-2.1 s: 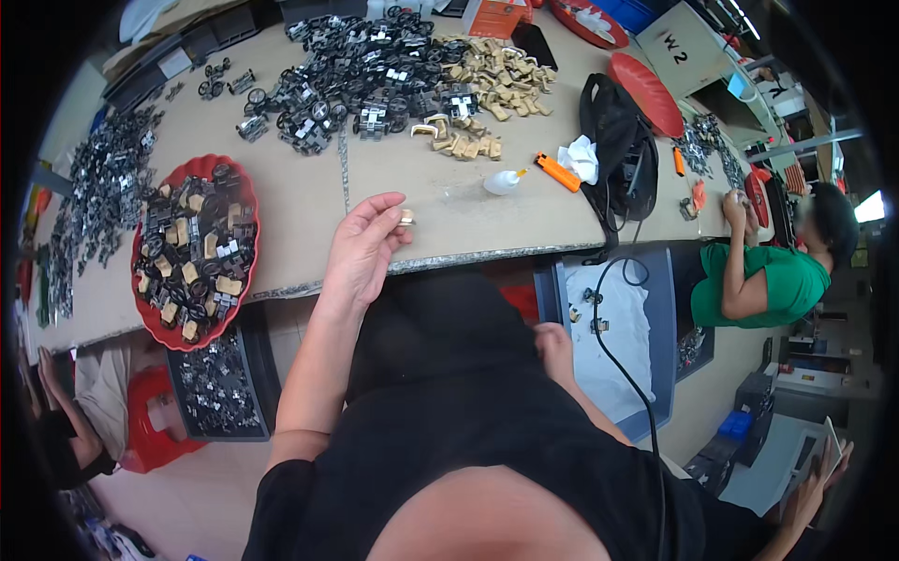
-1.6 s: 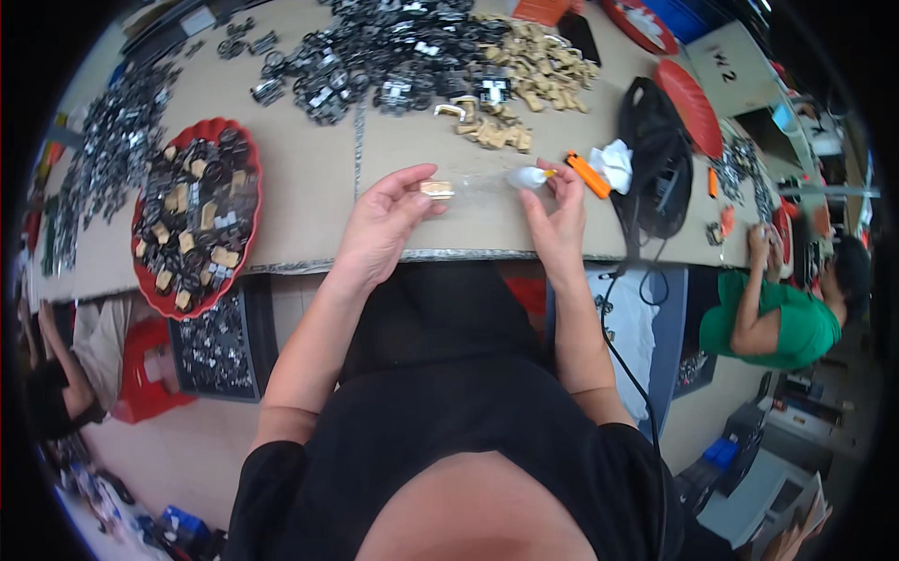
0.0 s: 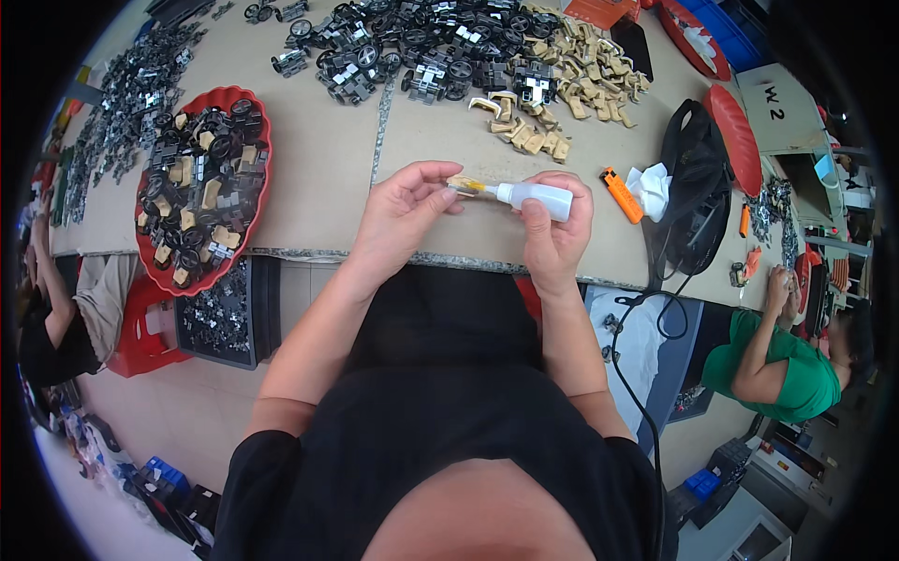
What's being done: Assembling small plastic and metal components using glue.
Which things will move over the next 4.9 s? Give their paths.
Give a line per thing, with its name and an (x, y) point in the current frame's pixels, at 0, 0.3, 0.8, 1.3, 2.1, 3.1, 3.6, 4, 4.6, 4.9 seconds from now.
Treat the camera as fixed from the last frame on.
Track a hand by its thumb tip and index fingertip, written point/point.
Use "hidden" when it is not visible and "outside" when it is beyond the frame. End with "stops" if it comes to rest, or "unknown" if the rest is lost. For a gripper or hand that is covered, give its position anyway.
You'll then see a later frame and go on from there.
white glue bottle with yellow tip: (534, 198) (535, 199) (533, 198) (532, 201) (605, 159) stops
tan plastic seat piece: (465, 187) (463, 189) (462, 187) (460, 184) (456, 178) (487, 182) (514, 190) (518, 187) (509, 191) (476, 170)
dark metal wheeled chassis: (426, 81) (426, 81) (426, 81) (426, 81) (426, 81) (426, 81) (426, 81) (428, 77) (396, 137) (423, 145)
left hand: (451, 192)/(459, 172) (452, 193)/(458, 171) (453, 194)/(458, 172) (449, 191)/(454, 171) (445, 184)/(451, 165) (469, 184)/(478, 165) (495, 191)/(510, 177) (411, 87)/(408, 63) (382, 153)/(369, 113) (411, 169)/(412, 135)
right hand: (524, 201)/(543, 180) (524, 202)/(545, 183) (519, 202)/(543, 182) (516, 203)/(543, 184) (586, 163)/(613, 145) (568, 176)/(558, 156) (536, 186)/(495, 174) (540, 188)/(504, 171) (531, 193)/(503, 173) (495, 167)/(474, 153)

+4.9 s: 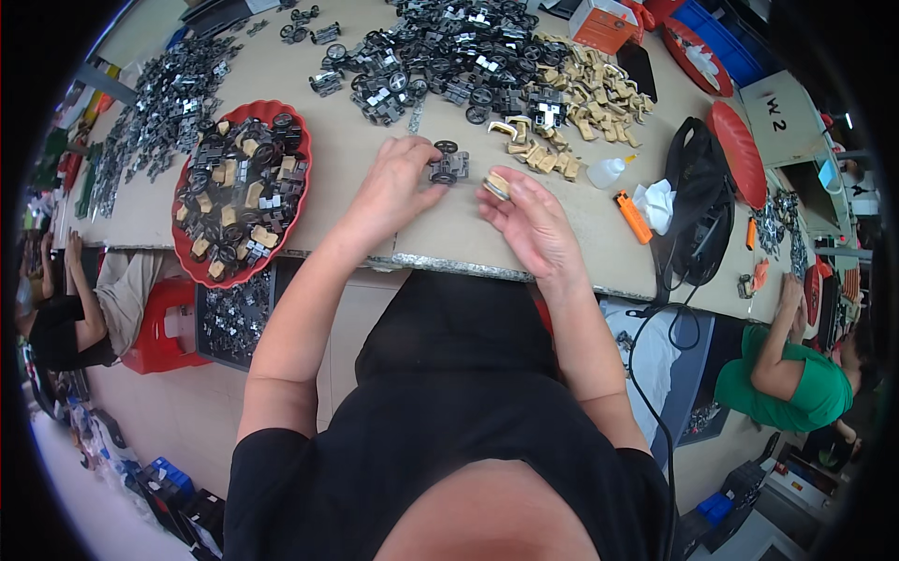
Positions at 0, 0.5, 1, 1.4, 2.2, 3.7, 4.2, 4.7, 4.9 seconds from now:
tan plastic seat piece: (496, 187) (494, 189) (489, 198) (491, 197) (485, 202) stops
dark metal wheeled chassis: (448, 164) (472, 187) (474, 200) stops
left hand: (437, 185)/(438, 154) (463, 197)/(470, 167) (462, 206)/(468, 180) (468, 213)/(472, 183) stops
right hand: (513, 184)/(494, 172) (509, 186)/(492, 177) (502, 200)/(490, 185) (501, 205)/(494, 179) (492, 211)/(490, 187) (491, 216)/(486, 188) (490, 216)/(484, 198) (490, 215)/(481, 195) (493, 211)/(490, 178)

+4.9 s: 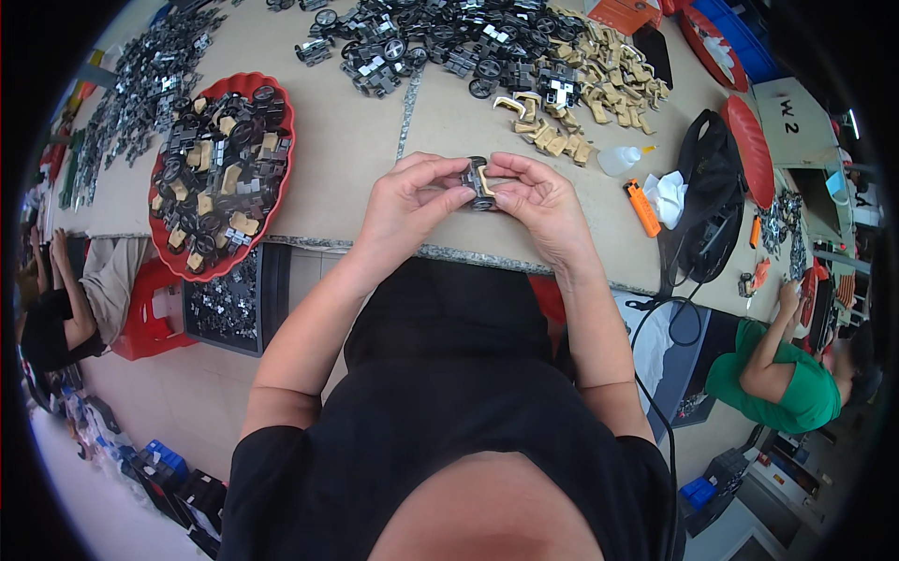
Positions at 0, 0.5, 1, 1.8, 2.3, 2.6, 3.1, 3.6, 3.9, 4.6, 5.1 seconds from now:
tan plastic seat piece: (485, 182) (480, 182) (483, 184) (469, 196) (464, 210) (467, 178) (476, 181) stops
dark metal wheeled chassis: (476, 184) (474, 184) (475, 187) (465, 205) (461, 216) (469, 179) (474, 167) (472, 170) (471, 169) (472, 175) (474, 168)
left hand: (466, 195)/(470, 164) (462, 198)/(470, 165) (462, 197)/(471, 168) (450, 208)/(462, 186) (439, 222)/(454, 203) (435, 194)/(452, 180) (471, 190)/(469, 158) (469, 193)/(466, 162) (468, 189)/(463, 160) (467, 193)/(466, 164) (466, 187)/(464, 155)
right hand: (495, 195)/(492, 158) (494, 198)/(491, 160) (492, 198)/(486, 168) (477, 218)/(478, 195) (477, 228)/(474, 202) (482, 189)/(478, 162) stops

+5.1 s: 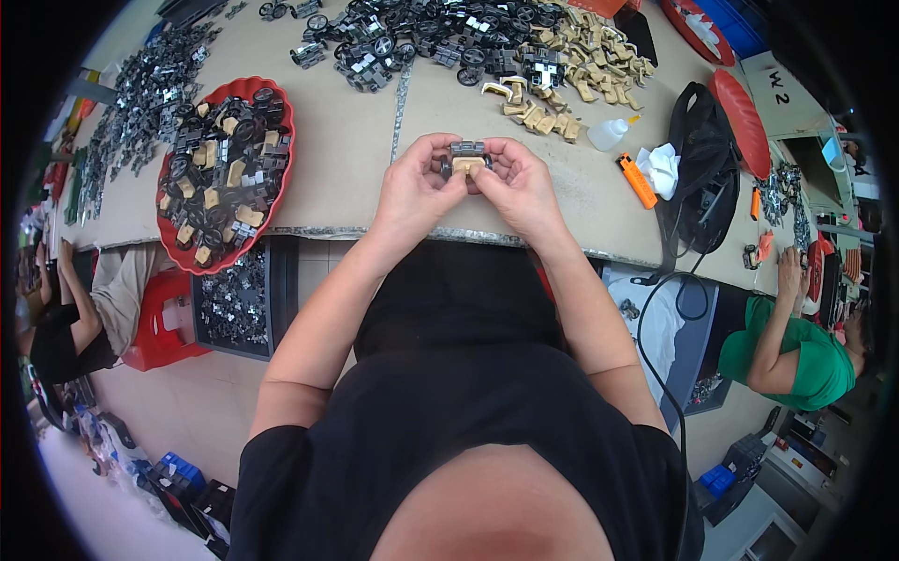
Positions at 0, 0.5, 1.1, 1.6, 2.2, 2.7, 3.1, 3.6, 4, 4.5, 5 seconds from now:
white glue bottle with yellow tip: (608, 133) (608, 133) (608, 133) (608, 133) (608, 133) (608, 133) (608, 133) (604, 133) (602, 145) (567, 146) (555, 164)
tan plastic seat piece: (468, 165) (467, 168) (467, 168) (465, 161) (458, 159) (358, 144) (280, 141) (210, 146) stops
dark metal wheeled chassis: (468, 153) (465, 154) (465, 152) (465, 149) (465, 165) (208, 145) (210, 140) stops
tan plastic seat piece: hidden hidden hidden hidden hidden hidden hidden hidden (492, 127) (482, 154) (487, 158)
left hand: (460, 171)/(457, 142) (461, 177)/(456, 147) (463, 170)/(460, 144) (457, 160)/(455, 140) (449, 141)/(465, 159) (200, 146)/(187, 138) (227, 104)/(216, 95) (540, 128)/(547, 120) (479, 114)/(489, 115) (482, 161)/(486, 143) (484, 165)/(487, 148)
right hand: (471, 169)/(472, 149) (470, 172)/(471, 152) (473, 168)/(470, 151) (473, 164)/(471, 141) (483, 160)/(464, 151) (480, 170)/(470, 153) (549, 167)/(551, 148) (600, 145)/(621, 131) (605, 150)/(603, 134) (580, 140)/(572, 131) (552, 163)/(558, 152)

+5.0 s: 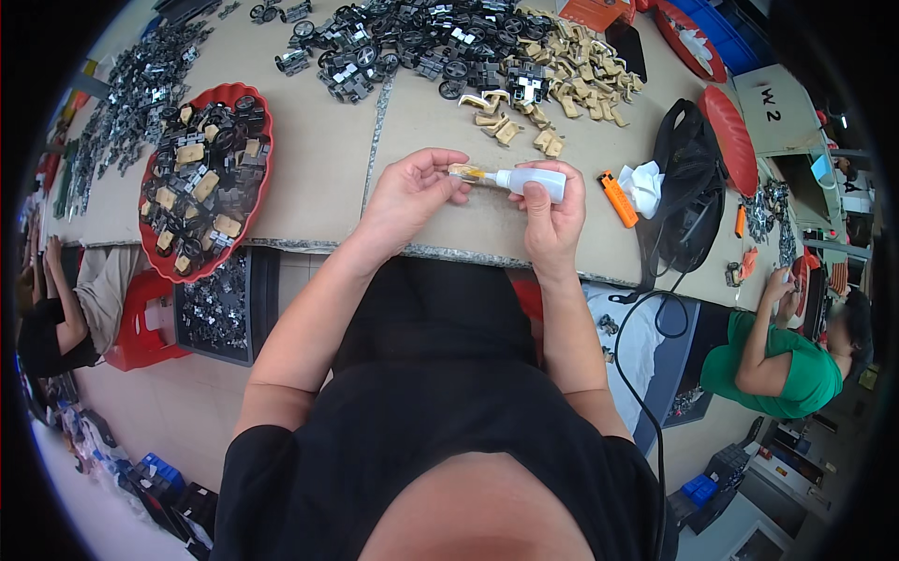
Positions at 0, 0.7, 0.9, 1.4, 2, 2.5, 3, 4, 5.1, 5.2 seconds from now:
white glue bottle with yellow tip: (532, 182) (530, 182) (530, 185) (530, 185) (586, 172) (584, 179) stops
tan plastic seat piece: (465, 173) (464, 173) (463, 173) (461, 170) (463, 169) (503, 185) (522, 182) (503, 187) (466, 183) (467, 184)
dark metal wheeled chassis: (455, 79) (455, 79) (455, 79) (455, 79) (455, 79) (455, 79) (455, 79) (377, 147) (455, 184) (457, 185)
left hand: (461, 180)/(466, 162) (461, 179)/(467, 162) (460, 178)/(467, 161) (458, 175)/(462, 158) (455, 172)/(462, 159) (491, 188)/(501, 172) (498, 171)/(512, 150) (371, 163)/(373, 129) (443, 189)/(452, 159) (445, 193)/(454, 162)
right hand: (531, 180)/(537, 168) (522, 182)/(533, 167) (518, 185)/(533, 170) (517, 184)/(532, 174) (571, 174)/(596, 161) (569, 190)/(566, 173) (546, 190)/(515, 174) (516, 197)/(502, 174) (474, 199)/(474, 166) (477, 199)/(473, 167)

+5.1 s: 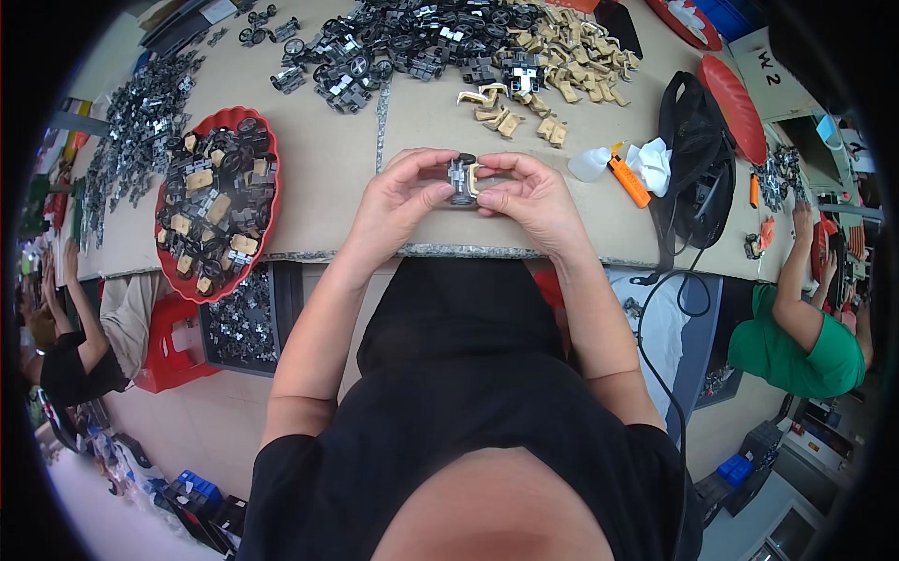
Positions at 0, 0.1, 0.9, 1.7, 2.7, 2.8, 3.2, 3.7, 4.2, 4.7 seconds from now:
tan plastic seat piece: (473, 180) (474, 180) (474, 180) (477, 178) (466, 191) (465, 192) (463, 196) (464, 201) (470, 183) (470, 181)
dark metal wheeled chassis: (462, 181) (464, 182) (464, 183) (465, 183) (460, 197) (461, 199) (458, 202) (460, 208) (474, 193) (467, 172)
left hand: (451, 187)/(456, 157) (453, 191)/(459, 160) (458, 191)/(464, 160) (460, 190)/(467, 161) (446, 208)/(453, 182) (449, 210)/(451, 184) (447, 212)/(450, 192) (446, 219)/(451, 197) (445, 208)/(454, 200) (464, 191)/(458, 164)
right hand: (483, 194)/(480, 161) (486, 194)/(479, 162) (484, 193)/(477, 170) (487, 190)/(486, 151) (468, 219)/(460, 189) (466, 219)/(464, 192) (466, 220)/(467, 195) (469, 220)/(470, 200) (469, 192)/(467, 171) (476, 189)/(477, 163)

